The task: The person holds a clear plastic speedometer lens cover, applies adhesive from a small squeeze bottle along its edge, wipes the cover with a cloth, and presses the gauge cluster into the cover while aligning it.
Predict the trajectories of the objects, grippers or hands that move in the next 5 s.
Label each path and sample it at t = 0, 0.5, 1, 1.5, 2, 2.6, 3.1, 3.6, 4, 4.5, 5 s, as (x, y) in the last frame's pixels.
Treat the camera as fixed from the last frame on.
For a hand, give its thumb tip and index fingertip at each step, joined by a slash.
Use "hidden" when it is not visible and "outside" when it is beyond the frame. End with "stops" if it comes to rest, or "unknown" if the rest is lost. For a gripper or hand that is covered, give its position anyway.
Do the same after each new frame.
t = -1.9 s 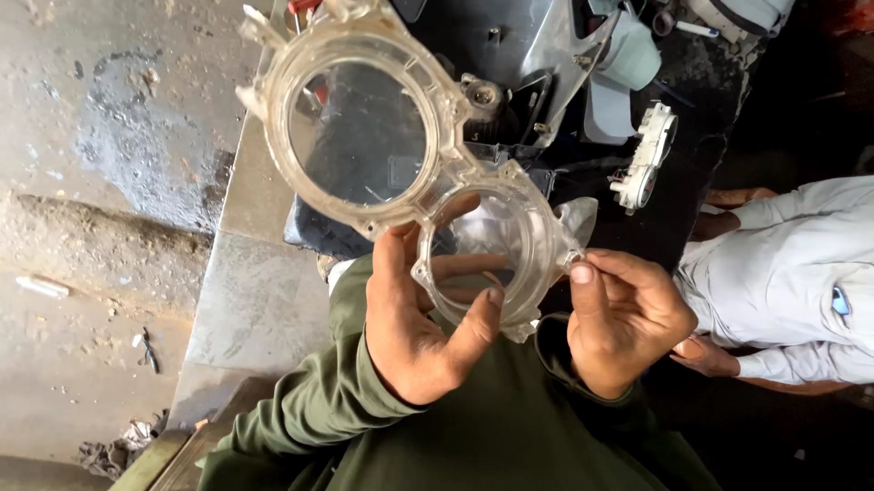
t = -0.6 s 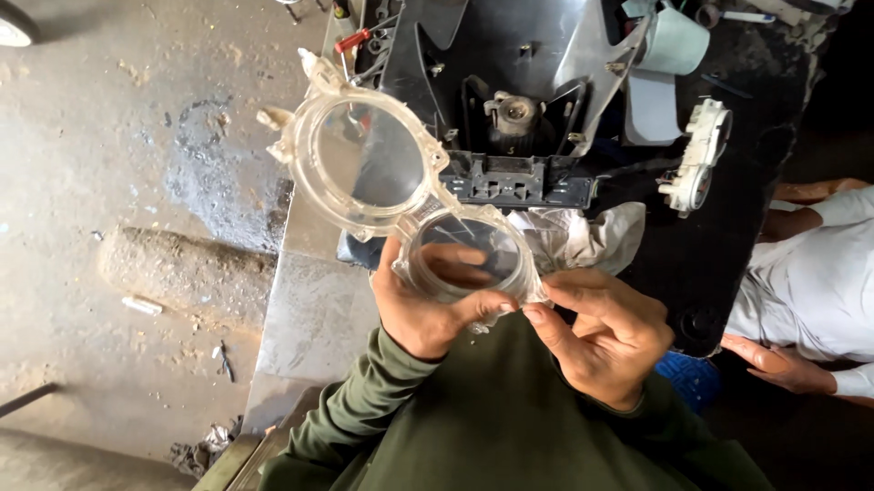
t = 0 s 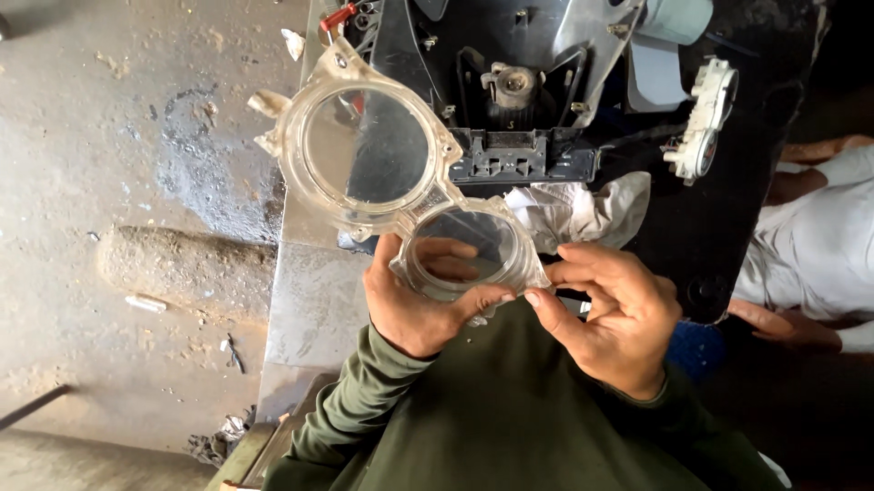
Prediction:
clear plastic speedometer lens cover: (407, 195) (427, 174) (528, 217) (626, 237) (661, 235) (705, 229) (654, 267) (626, 321) (693, 361) (781, 345) (833, 318)
small clear plastic mounting tab: (539, 280) (509, 283) (545, 325) (672, 328) (709, 325) (742, 344) (662, 357) (607, 408) (663, 442) (774, 439) (870, 415)
left hand: (501, 293)/(434, 241) (472, 295)/(429, 197) (527, 308)/(511, 227) (644, 303)/(602, 249) (675, 296)/(633, 249) (693, 296)/(677, 245) (639, 307)/(642, 272) (602, 352)/(608, 321) (672, 388)/(670, 360) (765, 387)/(755, 353) (838, 375)/(800, 324)
right hand: (536, 292)/(565, 246) (502, 291)/(521, 264) (549, 319)/(568, 283) (691, 325)/(682, 281) (737, 320)/(714, 276) (749, 290)/(731, 267) (654, 305)/(651, 297) (547, 397)/(542, 394) (535, 406)/(532, 403) (667, 377)/(663, 366) (847, 410)/(795, 378)

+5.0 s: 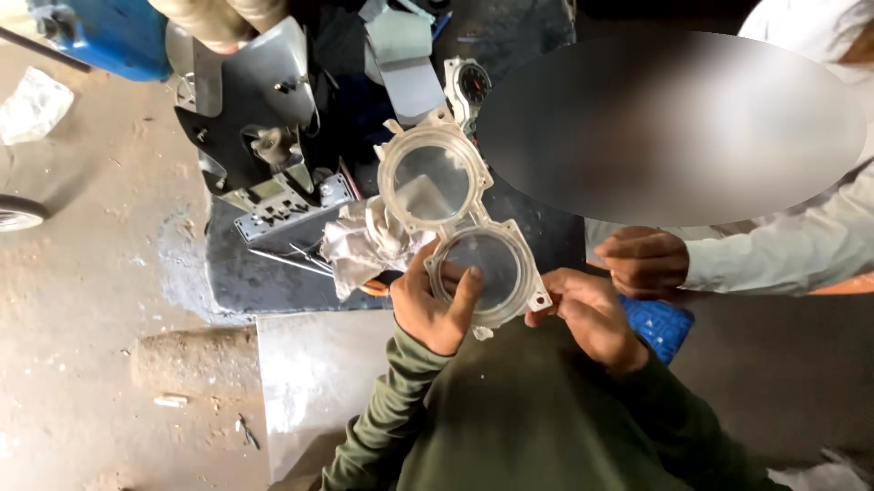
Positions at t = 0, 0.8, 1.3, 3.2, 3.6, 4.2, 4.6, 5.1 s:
clear plastic speedometer lens cover: (457, 222) (450, 210) (522, 247) hidden (417, 256) (438, 213) (462, 198) (466, 194)
small clear plastic mounting tab: (541, 300) (506, 294) hidden hidden hidden hidden hidden hidden
left hand: (474, 270)/(450, 237) (456, 250)/(444, 219) (496, 281)/(492, 241) unknown
right hand: (560, 305)/(530, 292) outside (513, 365)/(518, 356) unknown

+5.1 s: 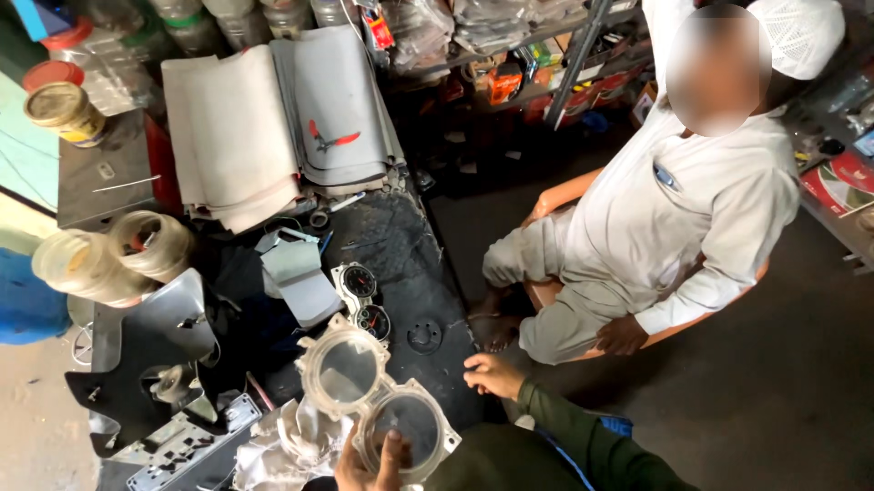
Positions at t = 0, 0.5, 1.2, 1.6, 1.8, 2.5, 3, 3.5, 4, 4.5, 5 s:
clear plastic speedometer lens cover: (373, 397) (377, 394) (337, 355) (354, 333) (355, 322) (327, 314) (155, 390) (5, 459) outside outside outside
small white adhesive squeeze bottle: hidden hidden hidden (477, 239) (477, 239) (457, 317) (282, 398) (205, 477) outside outside (218, 454)
small clear plastic mounting tab: hidden hidden (463, 407) (455, 416) (452, 415) (444, 412) (394, 442) (328, 489) outside hidden hidden
left hand: (393, 433)/(375, 411) (385, 447)/(370, 430) (403, 399)/(385, 378) (395, 404)/(387, 393) (392, 402)/(384, 387) (380, 399)/(373, 389) (325, 433)/(310, 407) (272, 470)/(253, 432) (228, 479)/(216, 431) (219, 474)/(209, 430) (200, 464)/(189, 429)
right hand: (467, 377)/(465, 367) (518, 306)/(513, 302) (522, 303)/(522, 304) (517, 295)/(535, 272) (516, 281)/(551, 253) (487, 344)/(487, 326) (410, 425)/(426, 382) outside/(383, 443) outside/(360, 454) outside/(376, 439) (360, 453)/(362, 425)

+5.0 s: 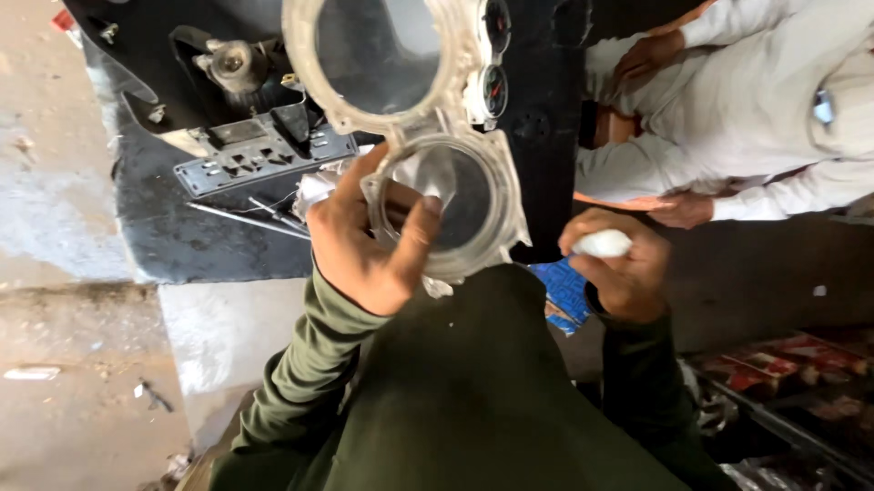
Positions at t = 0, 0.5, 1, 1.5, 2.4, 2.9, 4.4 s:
clear plastic speedometer lens cover: (417, 123) (487, 191) (498, 197) (487, 218) stops
small white adhesive squeeze bottle: (602, 244) (586, 229) (655, 262) (625, 275) (797, 409) outside (688, 363)
small clear plastic mounting tab: hidden hidden hidden hidden (576, 333) (608, 338) (606, 352)
left hand: (430, 206)/(404, 146) (459, 224)/(461, 196) (471, 217)/(460, 204) (411, 257)/(401, 235) (575, 343)/(575, 327) (602, 356)/(600, 339) (597, 370)/(577, 358)
right hand: (572, 262)/(582, 232) (558, 257)/(565, 239) (611, 293)/(618, 277) (602, 291)/(606, 272) (684, 348)/(690, 288) (677, 367)/(688, 299) (684, 351)/(695, 282)

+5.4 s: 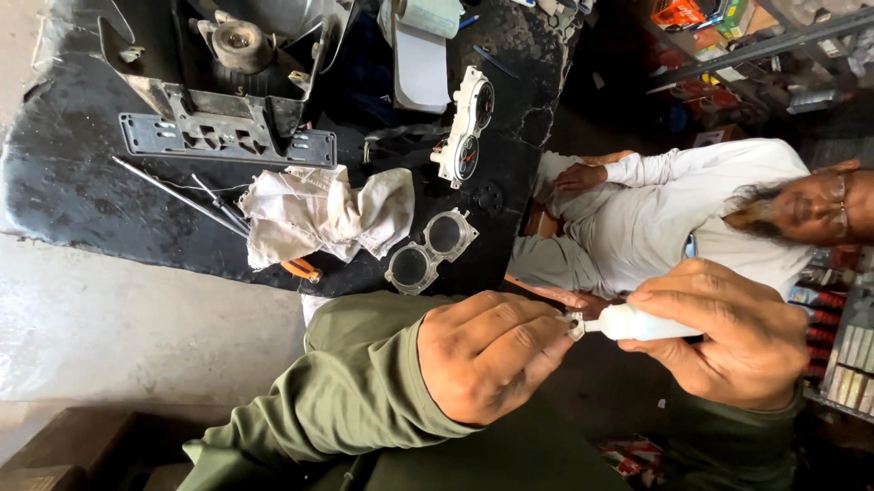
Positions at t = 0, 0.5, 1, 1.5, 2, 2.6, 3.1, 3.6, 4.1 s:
small white adhesive squeeze bottle: (643, 323) (644, 319) (643, 316) (643, 314) (645, 311) (540, 261) (471, 254) stops
small clear plastic mounting tab: (575, 326) (575, 320) (575, 316) (573, 314) (579, 313) (487, 285) (454, 291) (467, 302) (464, 299)
left hand: (558, 338)/(559, 324) (560, 336)/(563, 318) (563, 331)/(561, 313) (564, 329)/(559, 309) (562, 329)/(567, 308) (481, 294)/(481, 292) (448, 293)/(444, 299) (462, 307)/(460, 307) (458, 305)/(455, 301)
right hand: (618, 332)/(643, 287) (621, 325)/(645, 286) (622, 319)/(642, 287) (620, 315)/(642, 281) (622, 315)/(641, 277) (532, 270)/(543, 243) (463, 256)/(473, 248) stops

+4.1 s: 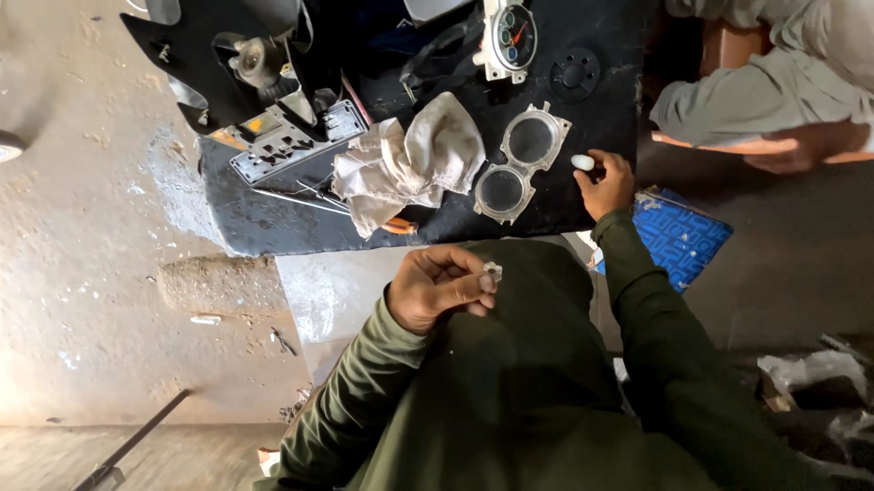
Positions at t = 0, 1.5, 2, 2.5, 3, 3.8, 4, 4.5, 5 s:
clear plastic speedometer lens cover: (518, 164) (518, 164) (511, 196) (520, 182) (431, 177) (414, 169) (414, 170) (402, 176) (382, 205)
small white adhesive squeeze bottle: (583, 162) hidden hidden hidden (813, 124) stops
small clear plastic mounting tab: (493, 271) (567, 252) (571, 270) (604, 274) (589, 269) (577, 241) (581, 238) (578, 242) (569, 273)
left hand: (482, 282)/(485, 275) (487, 209)/(466, 188) (503, 224)/(495, 227) (509, 241)/(514, 222) (472, 254)/(454, 214) (455, 251)/(434, 211) (459, 253)/(437, 214) (451, 262)/(429, 220) (441, 276)/(416, 235)
right hand: (577, 170)/(588, 154) (576, 254)/(575, 249) (572, 274)/(574, 266) (613, 278)/(620, 265) (594, 281)/(624, 264) (576, 250)/(601, 245) (580, 247)/(602, 240) (573, 248)/(602, 228) (558, 282)/(590, 264)

